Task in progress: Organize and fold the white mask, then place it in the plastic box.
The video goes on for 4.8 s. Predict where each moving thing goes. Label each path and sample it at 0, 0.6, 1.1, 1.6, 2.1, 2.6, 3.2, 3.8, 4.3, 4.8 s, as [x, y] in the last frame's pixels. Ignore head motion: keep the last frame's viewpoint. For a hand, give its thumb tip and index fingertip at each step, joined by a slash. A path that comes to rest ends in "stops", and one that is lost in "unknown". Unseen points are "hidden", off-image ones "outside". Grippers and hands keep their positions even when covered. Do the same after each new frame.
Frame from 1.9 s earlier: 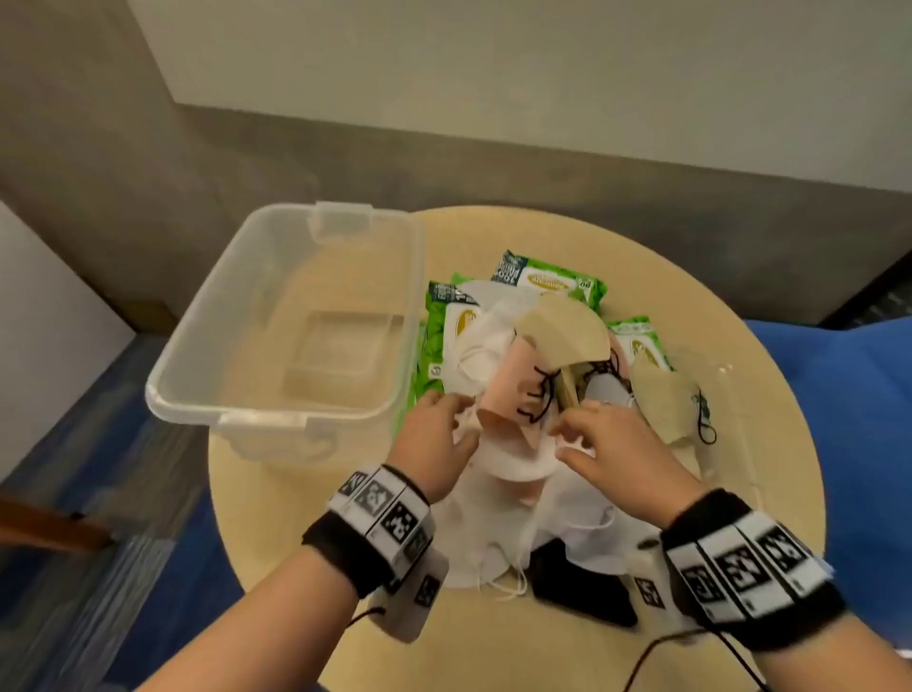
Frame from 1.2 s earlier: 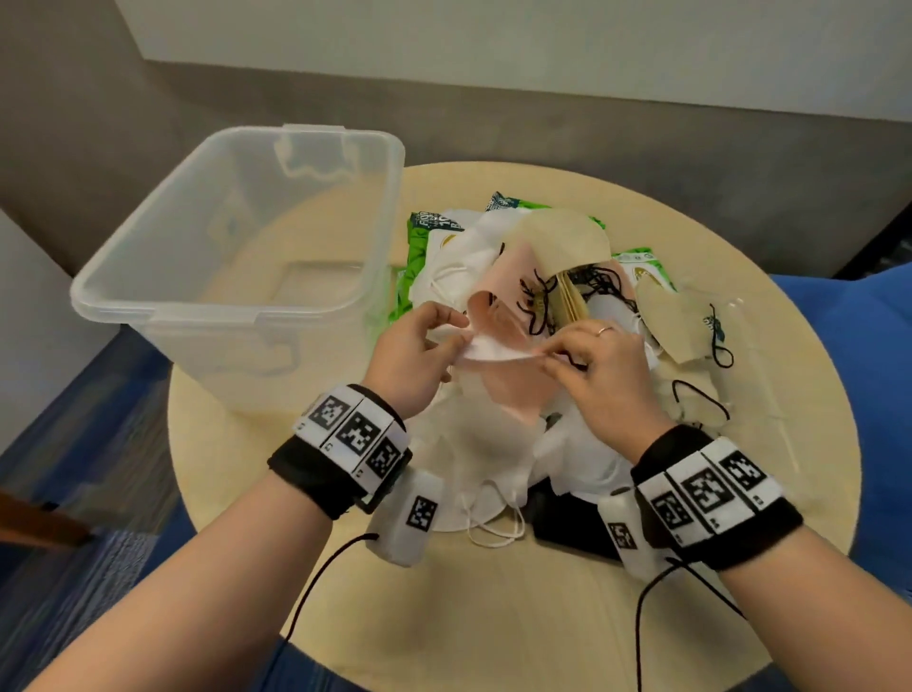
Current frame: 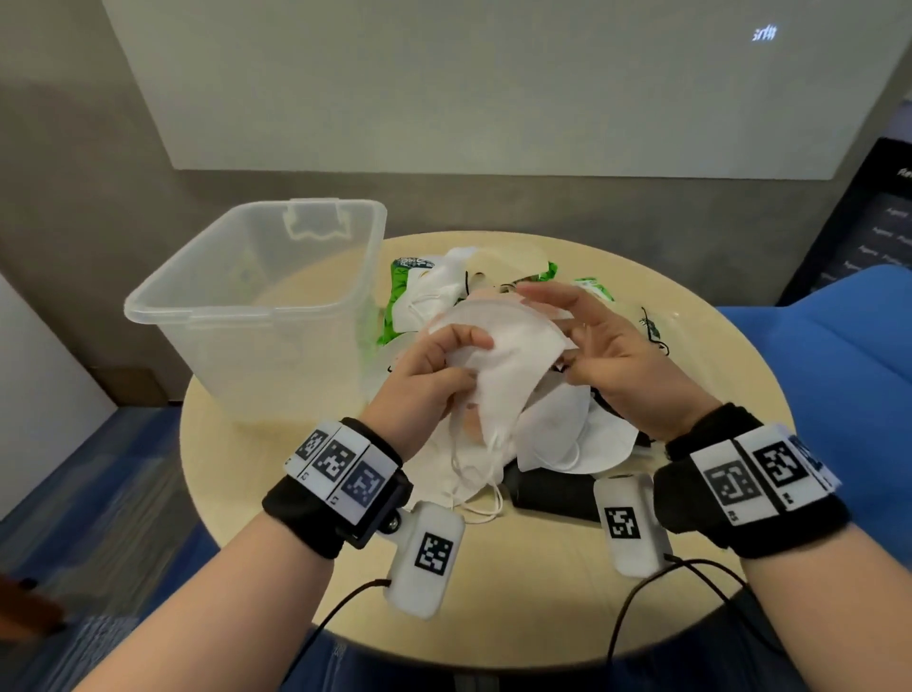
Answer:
white face mask: [502, 357] [439, 407] [365, 386] [349, 387] [389, 362] [421, 303] [452, 329] [444, 333] [440, 334] [434, 333]
white face mask: [445, 468] [445, 468] [445, 468] [424, 424] [526, 239] [527, 259] [546, 277] [527, 295] [532, 275] [516, 315]
beige mask with black loops: hidden hidden hidden hidden [452, 398] [477, 398] [475, 450] stops
pink face mask: [493, 390] [493, 390] [493, 390] [492, 392] [490, 395] [483, 518] stops
left hand: [475, 385]/[492, 348] [419, 417]/[406, 389] [338, 404]/[356, 386] [322, 409]/[340, 388] [372, 369]/[386, 355] [453, 299]/[476, 319] [423, 304]/[434, 308] [412, 295]/[420, 302] [397, 299]/[404, 306] [405, 298]/[413, 287]
right hand: [551, 375]/[512, 302] [450, 376]/[457, 362] [459, 468]/[417, 430] [453, 414]/[445, 424] [487, 302]/[474, 292] [487, 316]/[478, 294] [525, 295]/[519, 275] [510, 312]/[557, 180] [549, 261]/[526, 243] [535, 281]/[512, 272]

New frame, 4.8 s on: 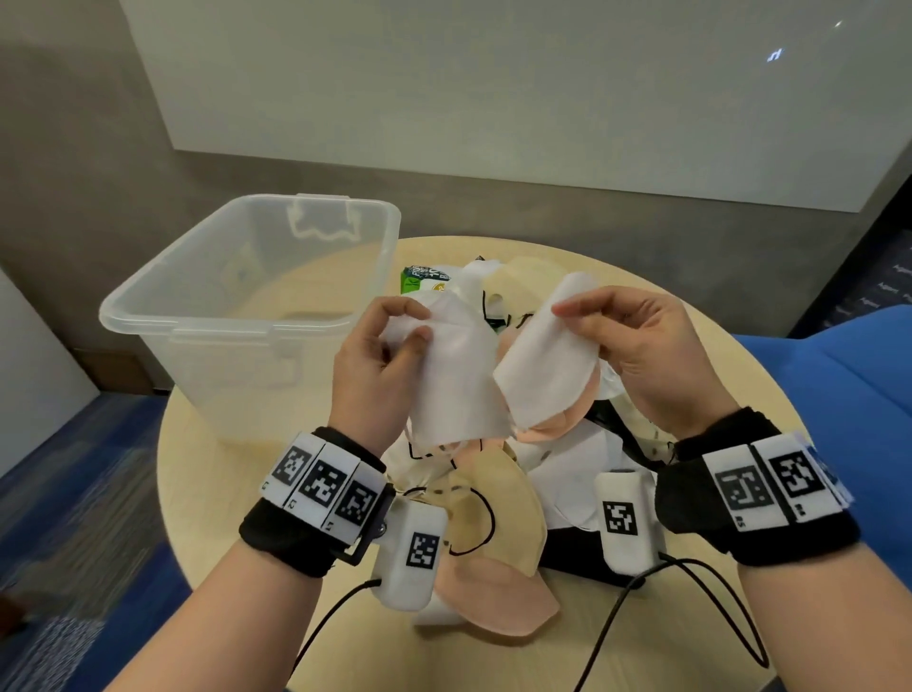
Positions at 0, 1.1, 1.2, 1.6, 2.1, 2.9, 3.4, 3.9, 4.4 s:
white face mask: [456, 371] [459, 365] [459, 358] [458, 363] [490, 366] [492, 353] [491, 341] [495, 351] [454, 365]
white face mask: [549, 357] [571, 289] [571, 269] [488, 383] hidden hidden hidden hidden hidden
left hand: [425, 328]/[436, 318] [455, 348]/[461, 320] [458, 329]/[463, 314] [463, 354]/[468, 325] [475, 350]/[478, 316] [466, 345]/[469, 305] [483, 358]/[420, 270] [486, 374]/[510, 355] [430, 380]/[450, 356]
right hand: [572, 319]/[551, 310] [593, 260]/[615, 265] [573, 268]/[597, 276] [472, 390]/[472, 389] [511, 355]/[537, 339] [513, 333]/[537, 328] [524, 323]/[525, 313] [508, 332]/[520, 313] [515, 345]/[526, 318]

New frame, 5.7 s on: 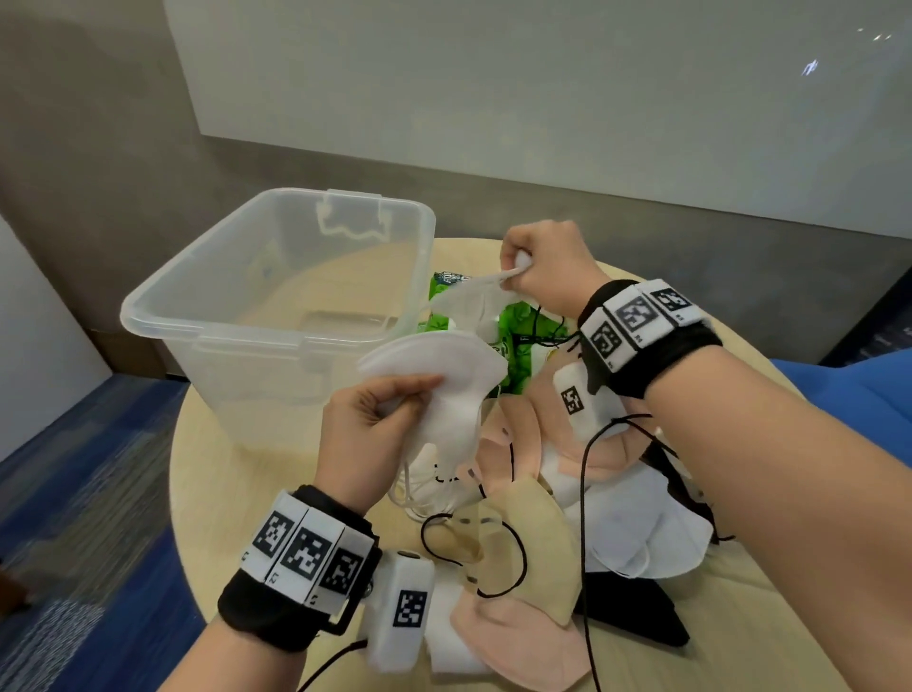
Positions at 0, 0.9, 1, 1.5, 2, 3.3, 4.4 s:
white face mask: [445, 385] [511, 381] [514, 376] [524, 380] [524, 350] [480, 370] [526, 364]
white face mask: [477, 297] [602, 337] [597, 328] [623, 313] [654, 289] [676, 399] [620, 391]
beige mask with black loops: hidden [641, 419] [639, 417] [650, 427] [644, 439] [687, 432] [559, 576]
left hand: [421, 396]/[444, 380] [459, 330]/[522, 344] [524, 371]/[527, 364] [507, 370]/[506, 319] [516, 371]/[500, 329] [458, 359]/[447, 316] [481, 350]/[501, 335]
right hand: [505, 277]/[501, 268] [559, 363]/[544, 336] [564, 357]/[547, 332] [595, 349]/[570, 331] [597, 334]/[579, 313] [626, 330]/[621, 319] [591, 327]/[596, 280]

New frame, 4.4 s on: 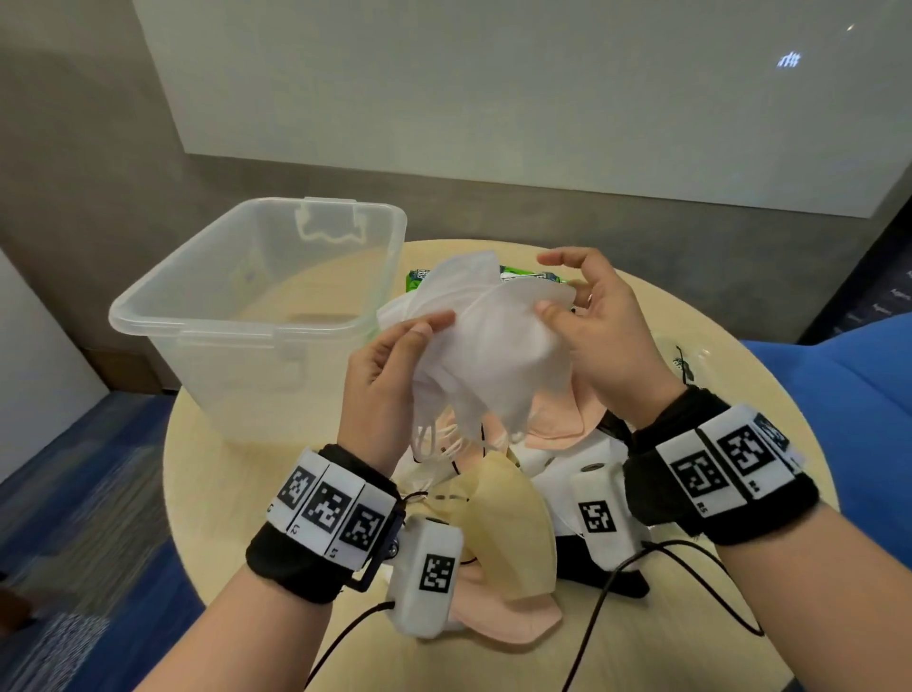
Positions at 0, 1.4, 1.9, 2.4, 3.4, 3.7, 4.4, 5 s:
left hand: [434, 328]/[453, 314] [448, 348]/[445, 306] [456, 349]/[453, 302] [448, 349]/[436, 291] [451, 348]/[433, 291] [452, 345]/[439, 293] [434, 360]/[440, 305] [453, 355]/[452, 304]
right hand: [539, 305]/[535, 260] [538, 311]/[526, 279] [539, 305]/[535, 314] [509, 329]/[535, 294] [577, 293]/[585, 295] [652, 213]/[672, 227] [526, 307]/[521, 277] [522, 302]/[527, 305]

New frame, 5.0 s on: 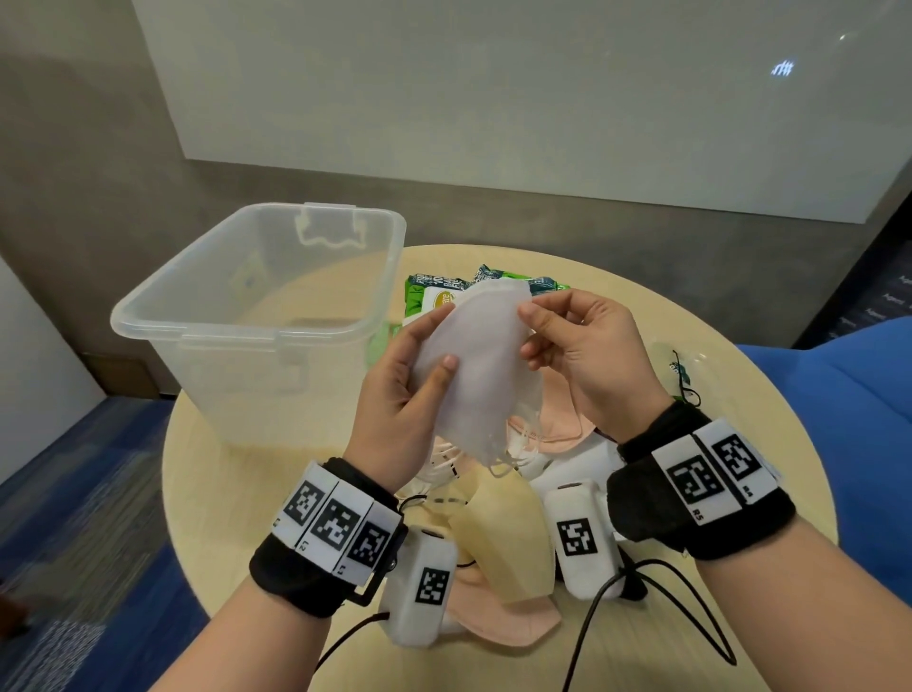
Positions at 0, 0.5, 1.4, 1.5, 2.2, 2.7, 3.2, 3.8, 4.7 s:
white face mask: [477, 360] [477, 357] [463, 351] [443, 351] [456, 359] [482, 387] [475, 359] [487, 385] [492, 373]
left hand: [453, 358]/[452, 309] [452, 356]/[453, 318] [424, 351]/[420, 303] [422, 351]/[420, 306] [448, 348]/[449, 316] [480, 377]/[470, 326] [475, 374]/[473, 327] [456, 338]/[478, 338] [452, 337]/[475, 313]
right hand: [520, 307]/[525, 309] [527, 298]/[532, 302] [565, 287]/[573, 289] [585, 273]/[597, 278] [487, 311]/[482, 293] [487, 353]/[500, 342] [527, 306]/[522, 338] [501, 367]/[508, 332] [511, 335]/[473, 300]

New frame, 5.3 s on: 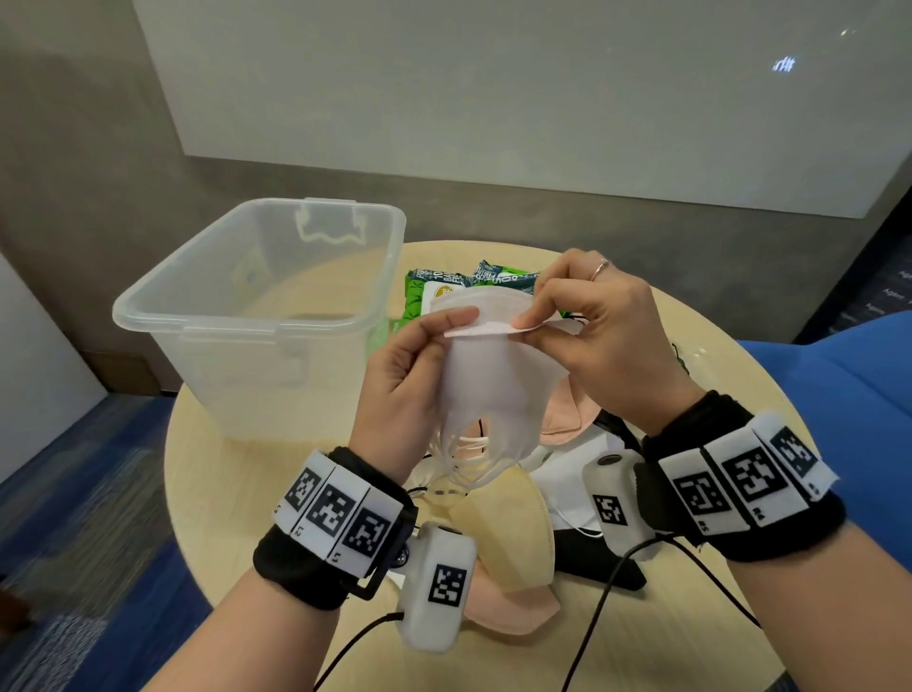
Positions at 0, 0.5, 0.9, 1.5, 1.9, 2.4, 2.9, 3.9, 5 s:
white face mask: [494, 371] [498, 364] [499, 365] [511, 380] [510, 389] [522, 360] [525, 352] [506, 348] [454, 422]
white face mask: [567, 478] [567, 478] [567, 478] [567, 478] [567, 478] [567, 478] [567, 478] [567, 478] [588, 462]
left hand: [443, 338]/[478, 319] [475, 335]/[480, 311] [474, 343]/[473, 314] [489, 359]/[500, 347] [496, 371]/[509, 359] [487, 395]/[487, 379] [480, 397]/[483, 396] [498, 347]/[499, 340] [443, 422]/[449, 386]
right hand: [514, 327]/[516, 326] [488, 337]/[497, 308] [493, 329]/[496, 281] [484, 328]/[498, 332] [483, 325]/[516, 348] [523, 335]/[515, 318] [543, 355]/[533, 323] [521, 340]/[520, 330] [595, 445]/[617, 446]

